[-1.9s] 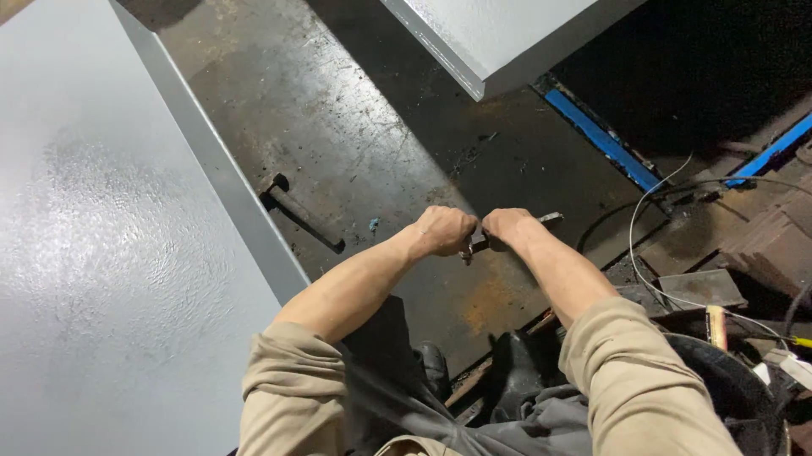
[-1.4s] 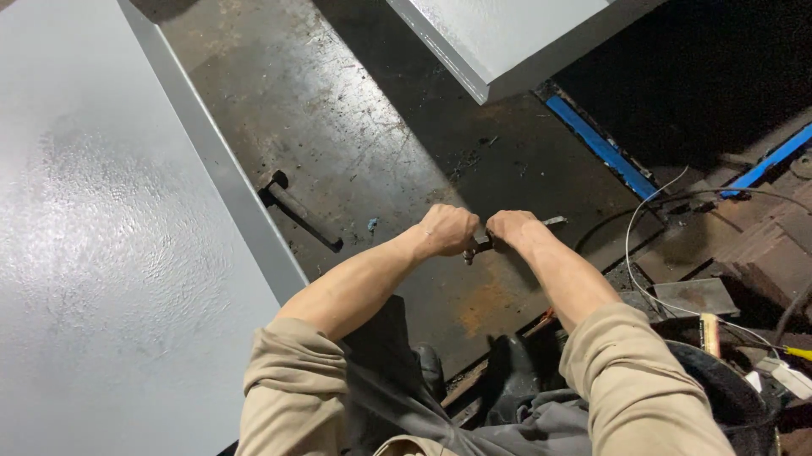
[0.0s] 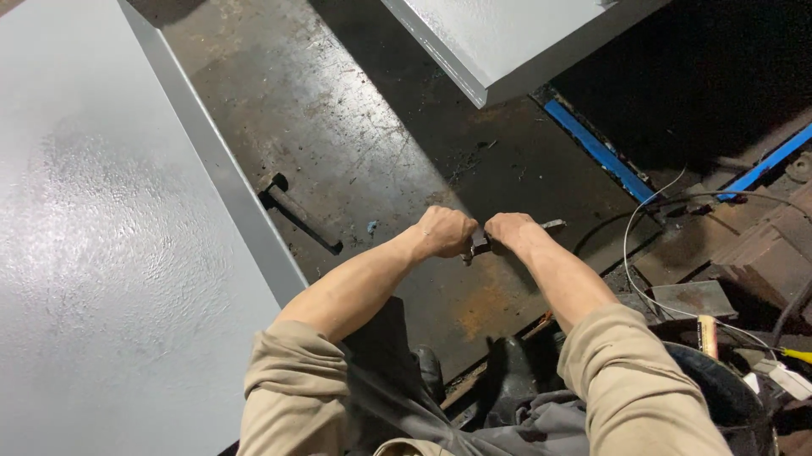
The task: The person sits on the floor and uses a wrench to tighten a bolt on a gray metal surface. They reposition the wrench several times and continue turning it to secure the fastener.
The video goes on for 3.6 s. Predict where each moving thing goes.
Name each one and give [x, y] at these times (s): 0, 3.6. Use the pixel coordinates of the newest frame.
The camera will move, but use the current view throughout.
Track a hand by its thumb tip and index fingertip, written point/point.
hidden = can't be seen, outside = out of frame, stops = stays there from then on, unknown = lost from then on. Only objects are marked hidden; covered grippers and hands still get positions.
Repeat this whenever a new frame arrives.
long metal wrench: [510, 239] [492, 198]
left hand: [471, 250]/[461, 237] [475, 186]/[475, 192]
right hand: [500, 237]/[495, 236] [494, 163]/[496, 176]

